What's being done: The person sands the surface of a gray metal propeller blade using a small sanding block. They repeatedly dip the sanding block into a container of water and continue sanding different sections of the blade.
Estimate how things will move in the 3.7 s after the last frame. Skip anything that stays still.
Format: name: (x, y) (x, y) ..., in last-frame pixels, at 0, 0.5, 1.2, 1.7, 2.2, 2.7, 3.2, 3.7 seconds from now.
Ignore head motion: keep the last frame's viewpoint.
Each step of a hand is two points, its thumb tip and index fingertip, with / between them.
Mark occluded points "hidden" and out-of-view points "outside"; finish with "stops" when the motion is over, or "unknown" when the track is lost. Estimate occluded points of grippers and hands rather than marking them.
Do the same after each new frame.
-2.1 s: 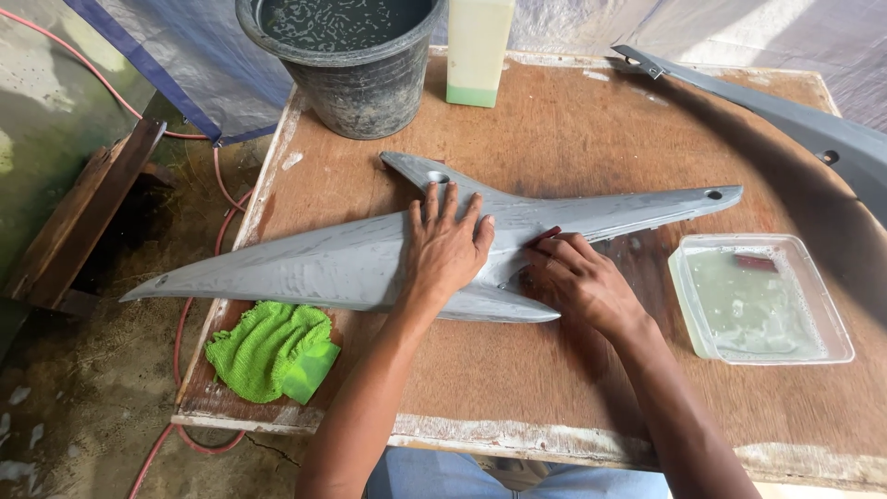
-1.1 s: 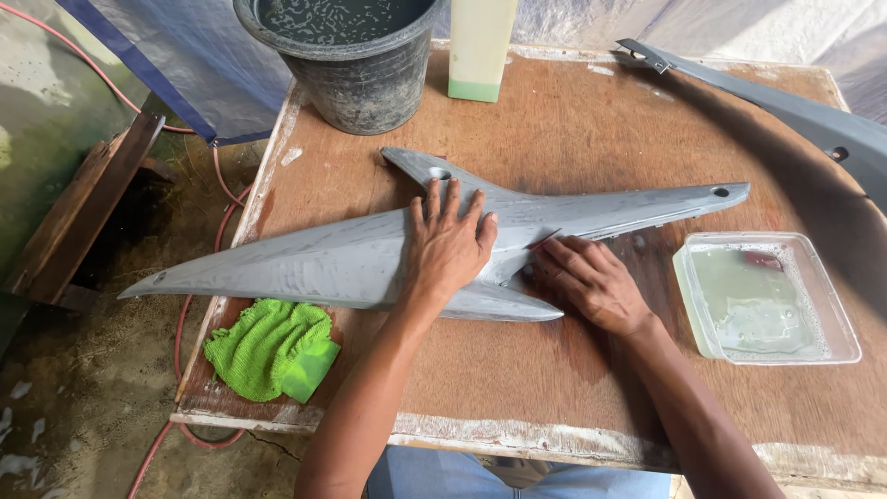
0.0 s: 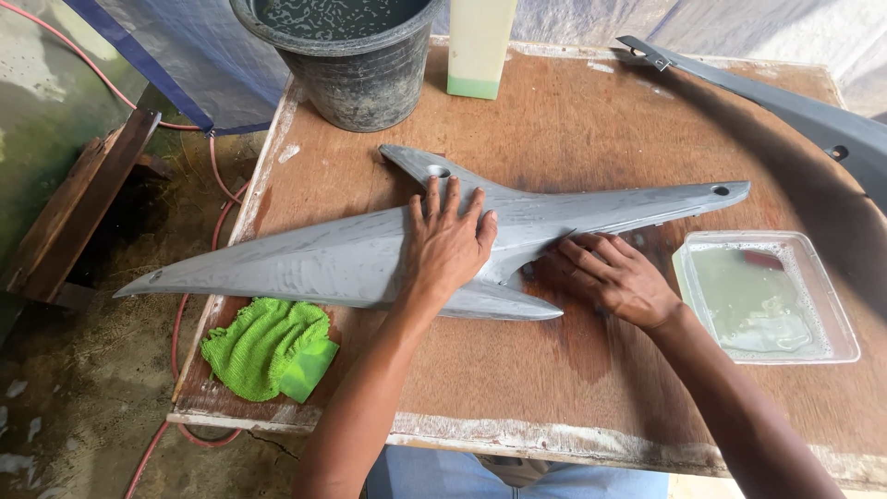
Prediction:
small dark red sanding piece: (561, 238) (568, 232) (548, 238) (570, 234) (562, 234) (534, 245) (511, 250) (500, 251)
right hand: (569, 277)/(555, 262) (579, 267)/(560, 250) (558, 270)/(542, 254) (581, 267)/(564, 251) (571, 270)/(560, 258) (547, 277)/(534, 265) (534, 275)/(516, 266) (519, 275)/(506, 263)

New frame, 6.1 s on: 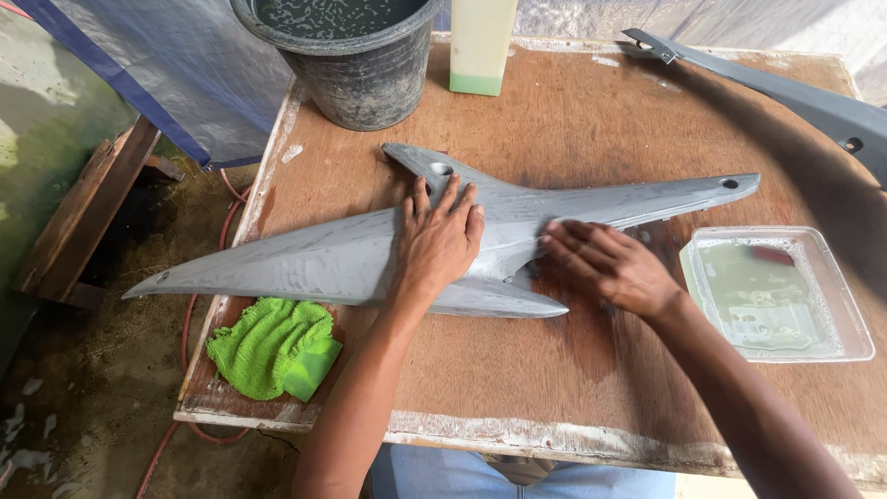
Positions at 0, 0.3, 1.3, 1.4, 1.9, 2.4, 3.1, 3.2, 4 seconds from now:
small dark red sanding piece: (549, 233) (535, 239) (563, 239) (540, 243) (561, 235) (567, 238) (568, 237) (543, 240) (518, 244)
right hand: (575, 240)/(548, 236) (547, 267)/(528, 246) (584, 262)/(556, 252) (570, 250)/(537, 249) (577, 265)/(554, 248) (585, 267)/(558, 251) (581, 265)/(558, 251) (558, 266)/(534, 253) (538, 267)/(514, 253)

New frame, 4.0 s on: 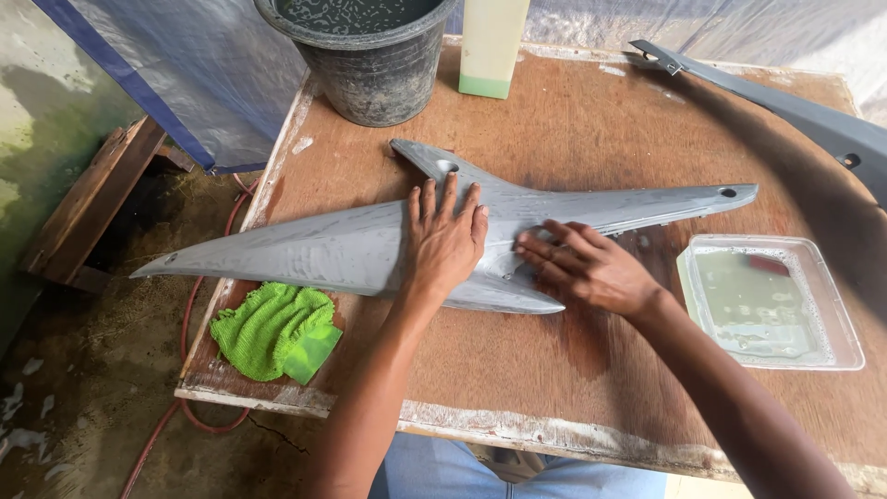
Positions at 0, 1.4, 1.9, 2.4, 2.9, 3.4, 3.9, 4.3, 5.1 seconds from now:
small dark red sanding piece: (525, 243) (565, 236) (570, 239) (542, 239) (518, 243) (507, 245) (530, 240) (566, 236) (566, 235)
right hand: (543, 266)/(520, 251) (578, 265)/(554, 250) (588, 263)/(563, 249) (561, 263)/(536, 250) (538, 263)/(515, 251) (531, 265)/(504, 252) (544, 264)/(524, 251) (579, 261)/(556, 247) (578, 261)/(555, 246)

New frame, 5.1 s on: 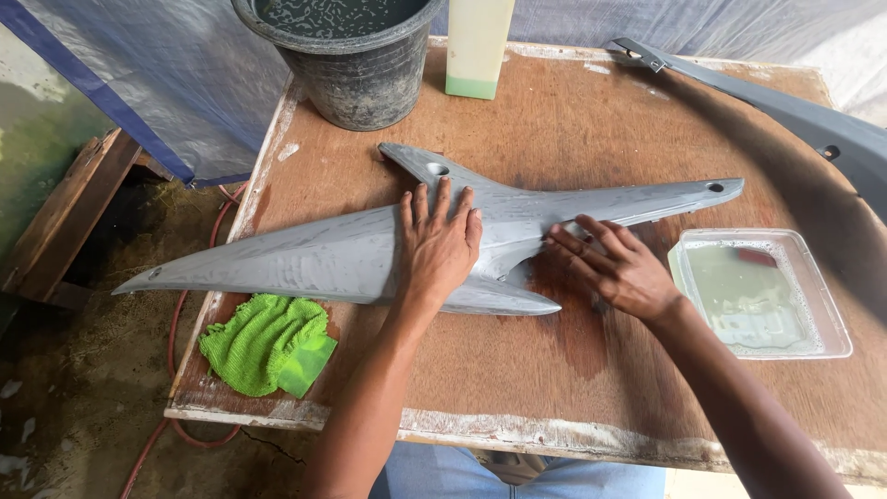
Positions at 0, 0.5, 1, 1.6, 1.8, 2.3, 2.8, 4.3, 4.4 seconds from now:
small dark red sanding piece: (557, 234) (559, 236) (515, 246) (507, 245) (565, 231) (531, 243) (517, 246) (517, 246) (498, 248)
right hand: (569, 260)/(546, 246) (575, 262)/(549, 248) (535, 267)/(514, 256) (529, 267)/(507, 252) (583, 258)/(561, 245) (553, 257)/(530, 241) (537, 266)/(517, 253) (538, 266)/(518, 255) (522, 266)/(501, 256)

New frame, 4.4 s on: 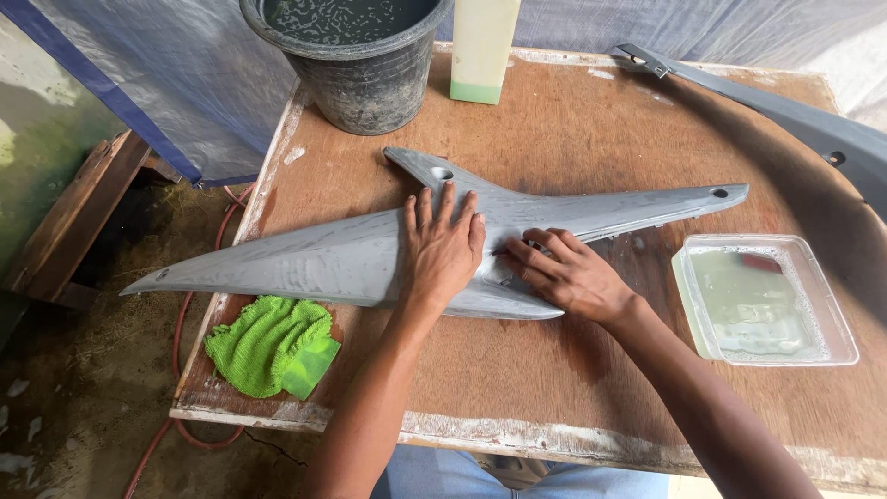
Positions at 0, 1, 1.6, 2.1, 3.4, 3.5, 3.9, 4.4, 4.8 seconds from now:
small dark red sanding piece: (503, 251) (530, 254) (512, 252) (530, 252) (508, 254) (519, 253) (517, 252) (541, 251) (562, 247)
right hand: (527, 270)/(506, 259) (549, 282)/(531, 268) (530, 276)/(516, 263) (545, 276)/(539, 267) (523, 277)/(513, 268) (533, 275)/(525, 266) (532, 278)/(522, 268) (554, 277)/(551, 267) (575, 271)/(562, 260)

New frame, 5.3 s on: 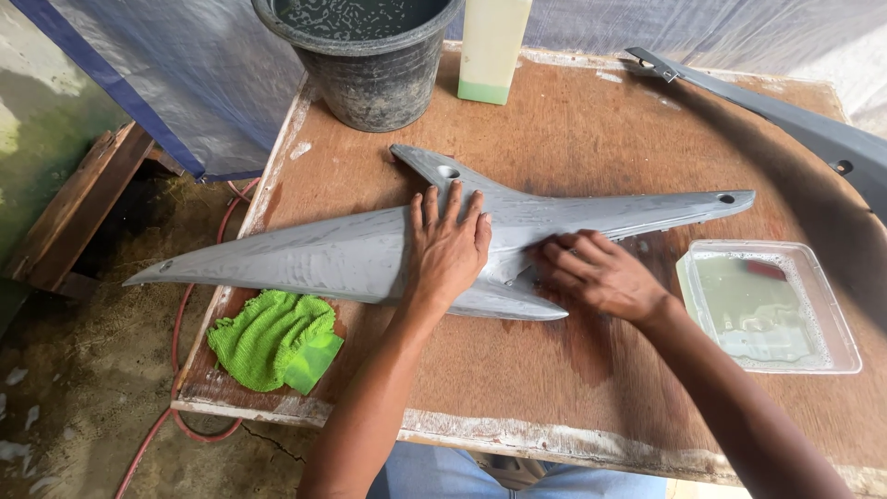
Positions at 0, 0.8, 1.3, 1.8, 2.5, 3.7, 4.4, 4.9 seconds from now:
small dark red sanding piece: (538, 251) (570, 247) (572, 248) (546, 259) (532, 259) (587, 240) hidden hidden
right hand: (555, 275)/(543, 264) (580, 272)/(570, 261) (580, 273)/(574, 263) (559, 285)/(545, 270) (555, 286)/(530, 271) (591, 260)/(585, 238) (568, 267)/(563, 255) (570, 267)/(565, 254)

